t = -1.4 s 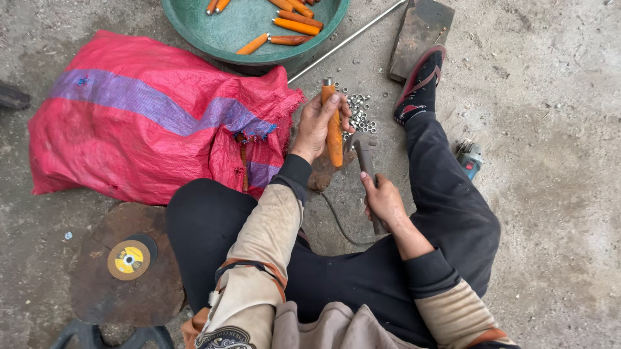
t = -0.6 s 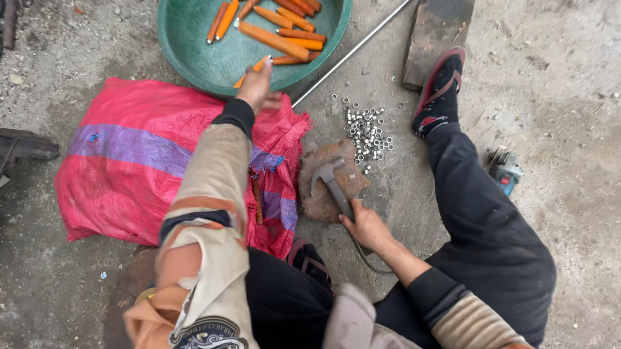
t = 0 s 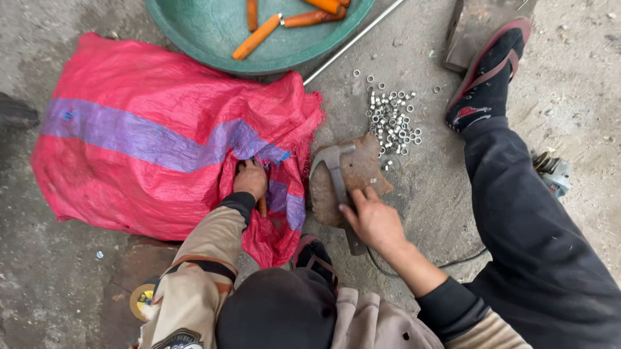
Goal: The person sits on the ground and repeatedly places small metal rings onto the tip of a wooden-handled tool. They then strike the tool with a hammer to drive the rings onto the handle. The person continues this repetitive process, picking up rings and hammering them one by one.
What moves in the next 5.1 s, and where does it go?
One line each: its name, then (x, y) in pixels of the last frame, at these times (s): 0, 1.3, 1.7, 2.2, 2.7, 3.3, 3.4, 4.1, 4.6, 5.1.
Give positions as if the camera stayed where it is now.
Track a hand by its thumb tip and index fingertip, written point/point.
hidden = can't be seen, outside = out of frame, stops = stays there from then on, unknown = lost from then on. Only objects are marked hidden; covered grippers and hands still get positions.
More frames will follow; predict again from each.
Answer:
claw hammer: (341, 189) (353, 205) (353, 205) (353, 205) (353, 205) (412, 166) (441, 165) (393, 195) (395, 186) (407, 183)
orange wooden handle: hidden (318, 169) (395, 182) (381, 194) (360, 153) (337, 131) (353, 134) hidden hidden (363, 142)
small metal ring: hidden hidden (461, 197) (434, 204) (391, 130) (359, 123) (356, 122) hidden hidden hidden
left hand: (260, 172)/(253, 160) (327, 186)/(317, 167) (379, 202)/(377, 170) (368, 214)/(373, 180) (383, 171)/(375, 142) (358, 126)/(347, 122) (376, 132)/(367, 131) (384, 139)/(379, 132) (381, 138)/(375, 128) (379, 146)/(372, 125)
right hand: (343, 207)/(356, 196) (417, 127)/(421, 122) (452, 210)/(458, 182) (431, 213)/(436, 198) (395, 183)/(413, 150) (406, 184)/(408, 188) (427, 198)/(429, 196) (397, 210)/(418, 207) (403, 213)/(424, 213) (405, 209)/(429, 212)

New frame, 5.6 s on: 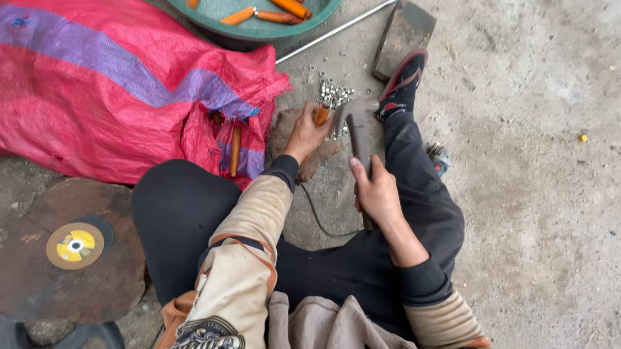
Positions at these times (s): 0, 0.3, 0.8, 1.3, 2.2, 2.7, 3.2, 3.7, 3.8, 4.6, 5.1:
claw hammer: (359, 147) (364, 161) (376, 121) (360, 119) (332, 163) (359, 161) (357, 124) (337, 136) (330, 143) (344, 160) (359, 145)
orange wooden handle: (320, 115) (323, 103) (317, 120) (315, 117) (334, 107) (309, 99) (308, 119) (311, 116) (312, 116) (319, 110) (305, 114)
small metal ring: hidden (327, 92) (322, 115) (321, 111) (338, 59) (312, 94) (312, 114) (315, 101) (316, 97) (322, 67) (308, 109)
left hand: (331, 118)/(319, 108) (336, 106)/(328, 103) (329, 122)/(328, 118) (329, 125)/(329, 116) (340, 83)/(344, 90) (328, 101)/(319, 106) (323, 126)/(323, 121) (321, 129)/(320, 116) (320, 127)/(316, 117) (338, 93)/(326, 86) (322, 120)/(312, 120)
right hand: (353, 161)/(360, 170) (357, 169)/(360, 181) (365, 156)/(377, 164) (353, 149)/(368, 157) (325, 165)/(332, 175) (352, 157)/(357, 163) (348, 152)/(363, 156) (334, 156)/(355, 158) (329, 156)/(348, 157) (340, 158)/(338, 173) (354, 153)/(357, 155)

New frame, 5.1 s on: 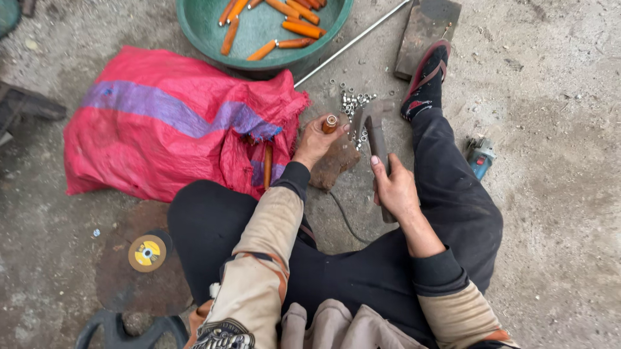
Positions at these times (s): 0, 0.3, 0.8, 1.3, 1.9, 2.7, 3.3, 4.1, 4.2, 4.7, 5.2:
claw hammer: (377, 150) (363, 137) (342, 144) (365, 160) (336, 158) (329, 159) (329, 159) (329, 159) (329, 159) (329, 159) (355, 171)
orange wooden handle: (329, 126) (324, 132) (325, 137) (299, 125) hidden hidden hidden hidden hidden hidden hidden
orange wooden handle: hidden hidden hidden hidden hidden hidden hidden (339, 169) (339, 169) (328, 162) (304, 145)
small metal ring: (332, 120) (326, 126) (316, 108) (305, 90) hidden hidden hidden hidden hidden hidden hidden
small metal ring: hidden hidden hidden hidden hidden hidden hidden (364, 148) (363, 149) (349, 153) (301, 142)
left hand: (346, 129)/(337, 130) (336, 136)/(337, 130) (335, 144)/(331, 138) (311, 120)/(301, 122) (284, 57)/(277, 56) (253, 166)/(252, 160) (272, 150)/(276, 155) (332, 183)/(329, 168) (330, 183)/(327, 165) (334, 171)/(326, 164) (323, 139)/(316, 145)
right hand: (372, 159)/(380, 159) (364, 164)/(379, 164) (343, 168)/(363, 170) (351, 164)/(362, 172) (346, 183)/(356, 173) (364, 156)/(368, 148) (380, 132)/(382, 138) (368, 153)/(362, 145) (368, 151)/(363, 144) (358, 147)/(358, 136) (357, 181)/(368, 176)

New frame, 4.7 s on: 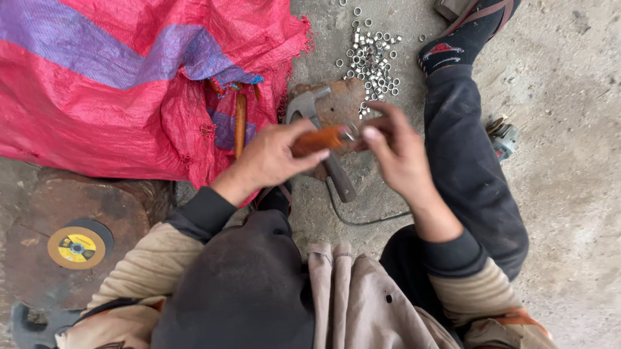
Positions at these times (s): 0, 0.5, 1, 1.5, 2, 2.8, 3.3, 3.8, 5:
claw hammer: (326, 157) (346, 145) (475, 183) (451, 157) (417, 152) (368, 156) (363, 162) (365, 142) (414, 58)
orange wooden handle: (316, 142) (283, 107) (343, 117) (351, 112) (346, 111) (337, 112) hidden hidden hidden
small metal ring: (349, 134) (278, 100) (353, 114) (362, 109) (357, 108) hidden hidden hidden hidden
left hand: (323, 159)/(312, 143) (314, 104)/(301, 110) (359, 124)/(349, 116) (364, 121)/(359, 109) (364, 119)/(361, 106) (358, 127)/(356, 109) (357, 128)/(359, 107) (350, 110)/(353, 89) (351, 42)/(341, 26)
right hand: (366, 131)/(367, 108) (343, 154)/(357, 145) (450, 208)/(469, 187) (427, 188)/(445, 183) (403, 186)/(423, 177) (365, 167)/(392, 167) (365, 167)/(393, 164) (359, 155)/(390, 155) (393, 89)/(417, 73)

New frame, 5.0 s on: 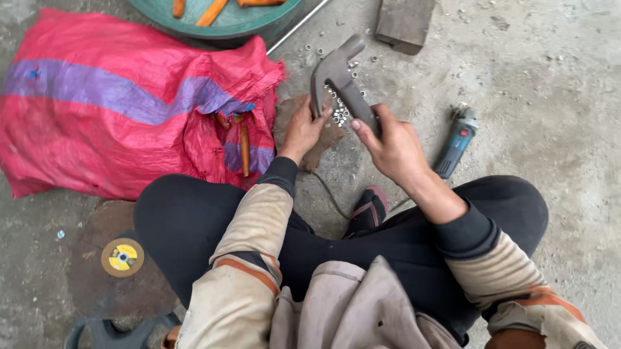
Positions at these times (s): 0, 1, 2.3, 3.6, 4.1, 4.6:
claw hammer: (353, 100) (343, 106) (357, 99) (366, 101) (323, 128) (329, 127)
left hand: (330, 109)/(321, 102) (328, 111)/(322, 105) (331, 107)/(326, 98) (324, 102)/(317, 92) (318, 115)/(310, 93) (319, 112)/(309, 89)
right hand: (354, 124)/(370, 112) (345, 131)/(364, 130) (355, 120)/(372, 124) (356, 116)/(368, 117) (321, 139)/(341, 134) (326, 139)/(343, 140)

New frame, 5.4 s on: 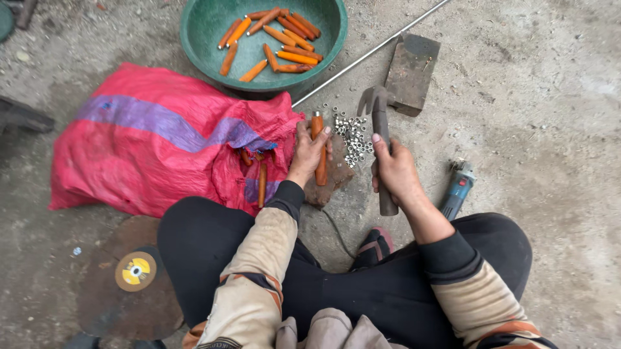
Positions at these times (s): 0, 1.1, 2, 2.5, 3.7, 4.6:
claw hammer: (381, 141) (341, 169) (383, 148) (372, 142) (331, 173) (324, 203)
orange wooden handle: (319, 148) hidden (327, 151) (323, 135) (277, 66) hidden
small metal ring: (317, 113) hidden (328, 122) (325, 127) hidden hidden
left hand: (328, 129)/(319, 124) (333, 155)/(332, 145) (341, 139)/(327, 136) (338, 131)/(333, 132) (253, 76)/(271, 83) (271, 192)/(259, 193)
right hand: (375, 137)/(375, 152) (341, 181)/(359, 180) (377, 143)/(376, 160) (367, 152)/(377, 158) (327, 180)/(340, 182) (366, 176)/(365, 169)

